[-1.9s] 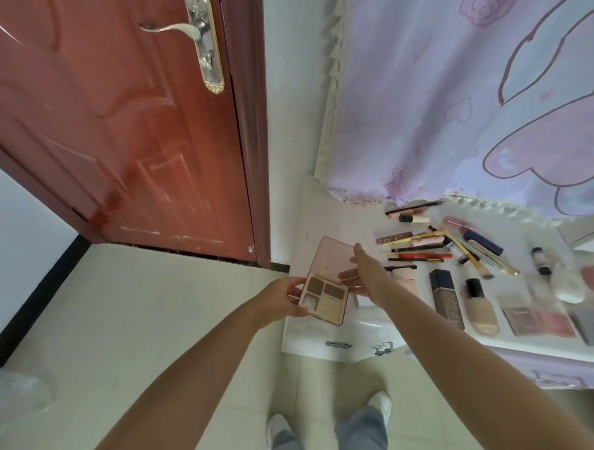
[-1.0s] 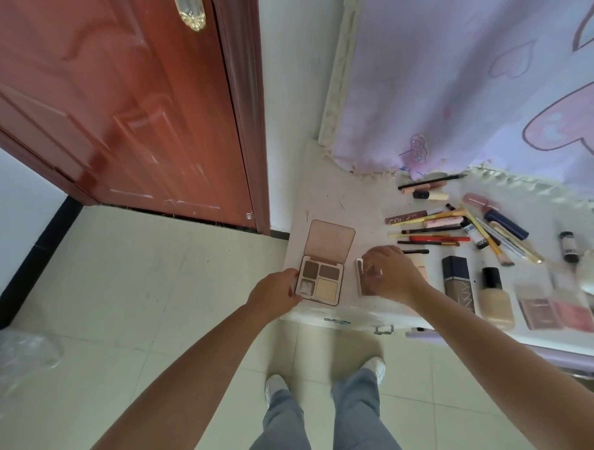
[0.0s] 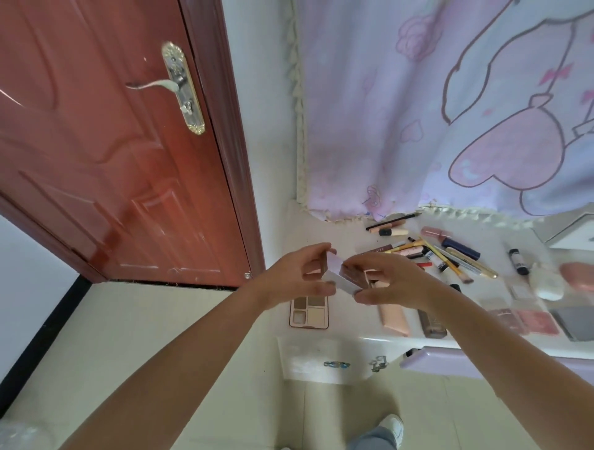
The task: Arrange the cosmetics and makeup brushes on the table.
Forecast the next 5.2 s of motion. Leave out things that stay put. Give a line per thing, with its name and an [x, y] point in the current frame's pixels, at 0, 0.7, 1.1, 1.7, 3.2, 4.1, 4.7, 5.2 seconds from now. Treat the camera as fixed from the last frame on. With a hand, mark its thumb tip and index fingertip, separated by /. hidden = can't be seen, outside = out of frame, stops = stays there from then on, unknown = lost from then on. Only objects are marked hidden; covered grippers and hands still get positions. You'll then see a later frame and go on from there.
small silver mirrored concealer palette: [343, 274] [343, 270] [339, 274] [346, 303] [357, 298] [406, 280] stops
peach cosmetic tube: [394, 316] [394, 316] [394, 316] [394, 316] [397, 306] [450, 272] [448, 270] [428, 291]
left hand: [339, 297]/[334, 247] [337, 294]/[328, 245] [329, 300]/[328, 251] [333, 327]/[336, 303] [351, 324]/[337, 306] [427, 276]/[420, 287] [426, 269]/[414, 275] [399, 295]/[403, 296]
right hand: [346, 305]/[338, 271] [340, 299]/[331, 270] [341, 297]/[336, 280] [355, 282]/[350, 284] [381, 284]/[383, 281] [428, 248]/[420, 248] [430, 256]/[425, 248] [412, 274]/[393, 262]

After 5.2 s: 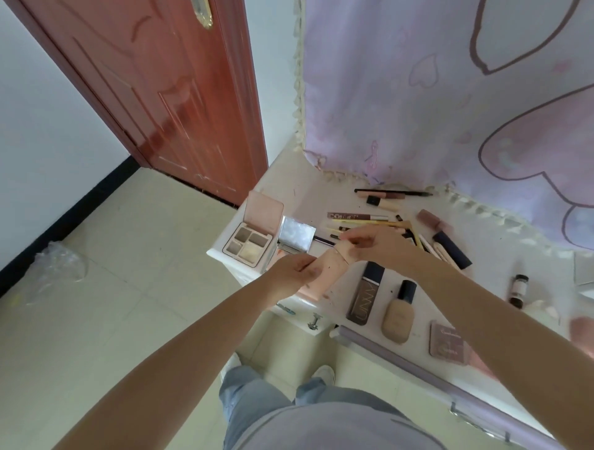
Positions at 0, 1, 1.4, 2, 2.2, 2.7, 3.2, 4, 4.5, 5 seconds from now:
peach cosmetic tube: [326, 272] [326, 278] [328, 277] [340, 265] stops
square NARS foundation bottle: [364, 297] [364, 297] [364, 297] [366, 301] [370, 288] [359, 288] [335, 288] [367, 294] [366, 290] [362, 283]
square black bottle cap: [373, 273] [373, 273] [373, 273] [385, 282] [388, 279] [383, 275] [402, 237] [395, 273] [376, 276] [366, 273]
left hand: [319, 269]/[325, 272] [318, 277]/[305, 279] [322, 283]/[305, 278] [354, 305]/[340, 284] [371, 302]/[358, 281] [358, 308]/[353, 293] [336, 303]/[326, 295] [366, 306]/[361, 292] [363, 304]/[366, 284] [361, 297]/[362, 265]
right hand: [345, 253]/[335, 234] [334, 253]/[333, 248] [367, 254]/[373, 247] [372, 270]/[381, 271] [380, 262]/[384, 266] [375, 279]/[379, 265] [395, 239]/[389, 225] [391, 276]/[386, 255] [412, 274]/[409, 267] [396, 283]/[404, 279]

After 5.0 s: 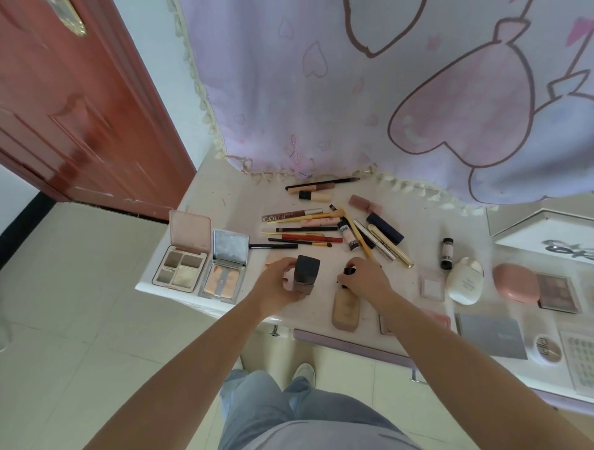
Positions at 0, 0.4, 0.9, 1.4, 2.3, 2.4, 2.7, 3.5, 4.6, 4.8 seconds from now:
beige foundation bottle with round black cap: [346, 303] [350, 286] [387, 205] [398, 176] [390, 140] [390, 139] [389, 131] [359, 159] [338, 301] [338, 297]
left hand: [305, 295]/[301, 262] [301, 272]/[283, 220] [389, 214]/[368, 183] [393, 205]/[385, 194] [390, 157]/[371, 142] [389, 157]/[370, 142] [389, 153]/[366, 141] [357, 179]/[342, 168] [340, 312]/[342, 294] [343, 309]/[340, 284]
right hand: [337, 272]/[345, 266] [369, 256]/[373, 272] [413, 178]/[415, 190] [427, 118]/[438, 149] [441, 104]/[426, 127] [438, 109]/[431, 133] [430, 87]/[430, 124] [410, 167]/[401, 131] [375, 335]/[382, 294] [384, 336]/[380, 294]

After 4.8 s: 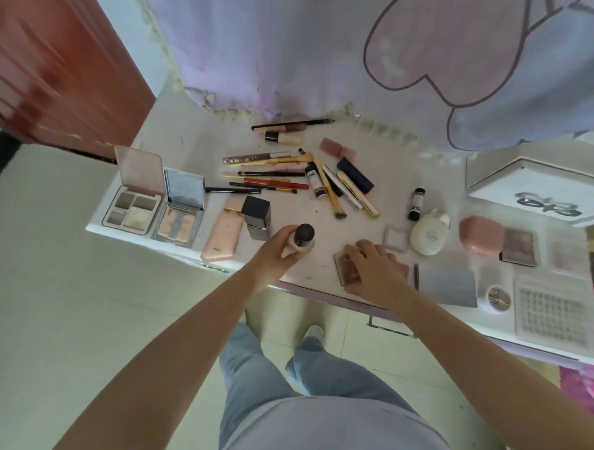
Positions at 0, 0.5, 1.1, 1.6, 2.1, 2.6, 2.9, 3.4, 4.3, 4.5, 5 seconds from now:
small red-toned eyeshadow quad with clear lid: [350, 268] [359, 276] [363, 286] [358, 285] [341, 277] [334, 270] stops
pink blush compact: [402, 271] [402, 271] [402, 271] [402, 271] [402, 271] [402, 271] [394, 273] [391, 277] [465, 232] [465, 232] [486, 241]
left hand: [302, 255]/[302, 230] [294, 274]/[268, 246] [346, 305]/[338, 263] [335, 300]/[334, 257] [315, 292]/[323, 275] [314, 285]/[313, 275] [313, 287]/[311, 272] [348, 284]/[343, 260] [417, 231]/[432, 217] [416, 233]/[429, 221] [432, 234]/[439, 234]
right hand: [342, 282]/[343, 242] [351, 286]/[351, 252] [361, 298]/[355, 281] [371, 267]/[361, 266] [351, 231]/[351, 249] [357, 231]/[357, 236] [388, 280]/[389, 250] [391, 293]/[383, 271] [434, 251]/[464, 219] [444, 241]/[453, 220] [482, 256]/[442, 216]

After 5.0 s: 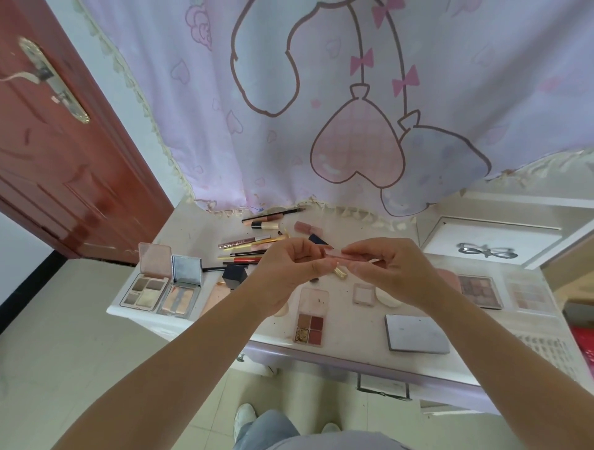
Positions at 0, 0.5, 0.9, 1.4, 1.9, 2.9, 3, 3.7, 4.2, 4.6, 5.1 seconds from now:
pink blush compact: [344, 257] [340, 251] [335, 241] [341, 242] [348, 263] [350, 331] [349, 330] [343, 324] stops
tiny clear square case of white powder: [363, 295] [363, 295] [363, 295] [363, 295] [363, 295] [363, 295] [363, 295] [363, 292] [378, 295] [373, 284] [361, 288]
left hand: [332, 264]/[328, 260] [322, 251]/[327, 243] [322, 250]/[322, 226] [336, 253]/[333, 234] [341, 285]/[339, 247] [336, 341]/[337, 332] [333, 339]/[336, 334] [330, 336]/[329, 334] [326, 314]/[324, 303] [362, 290]/[365, 266] [345, 295]/[355, 270]
right hand: [341, 266]/[329, 249] [357, 267]/[347, 249] [354, 251]/[346, 240] [354, 240]/[348, 240] [358, 287]/[345, 263] [357, 299]/[353, 311] [356, 294]/[350, 306] [364, 298]/[361, 285] [377, 300]/[375, 282] [376, 299]/[370, 277] [369, 293]/[359, 265]

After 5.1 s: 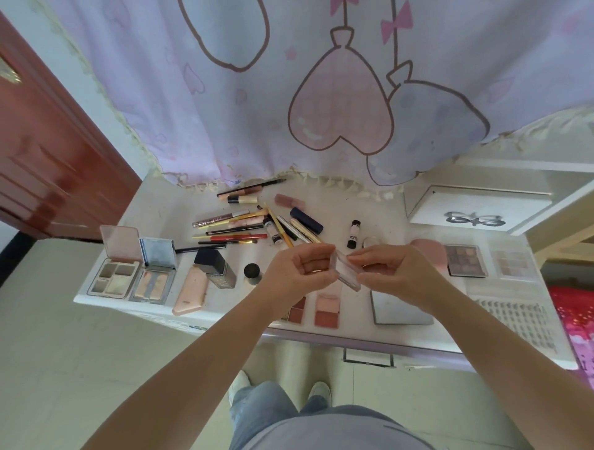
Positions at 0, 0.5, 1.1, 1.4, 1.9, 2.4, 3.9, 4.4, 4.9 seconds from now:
tiny clear square case of white powder: [345, 270] [356, 312] [354, 315] [356, 310] stops
large silver rectangular powder compact: [401, 307] [401, 307] [401, 307] [394, 305] [385, 322] [364, 431] [415, 324] stops
left hand: [328, 279]/[338, 252] [343, 329]/[339, 313] [343, 332]/[346, 323] [336, 321]/[335, 310] [361, 339]/[350, 278] [340, 432]/[353, 359] [388, 350]/[368, 331] [384, 340]/[370, 338] [393, 322]/[378, 311]
right hand: [353, 276]/[343, 247] [366, 288]/[362, 296] [364, 282]/[360, 276] [399, 322]/[384, 290] [381, 337]/[369, 298] [363, 426]/[353, 361] [416, 290]/[434, 300] [425, 294]/[421, 288] [454, 327]/[453, 314]

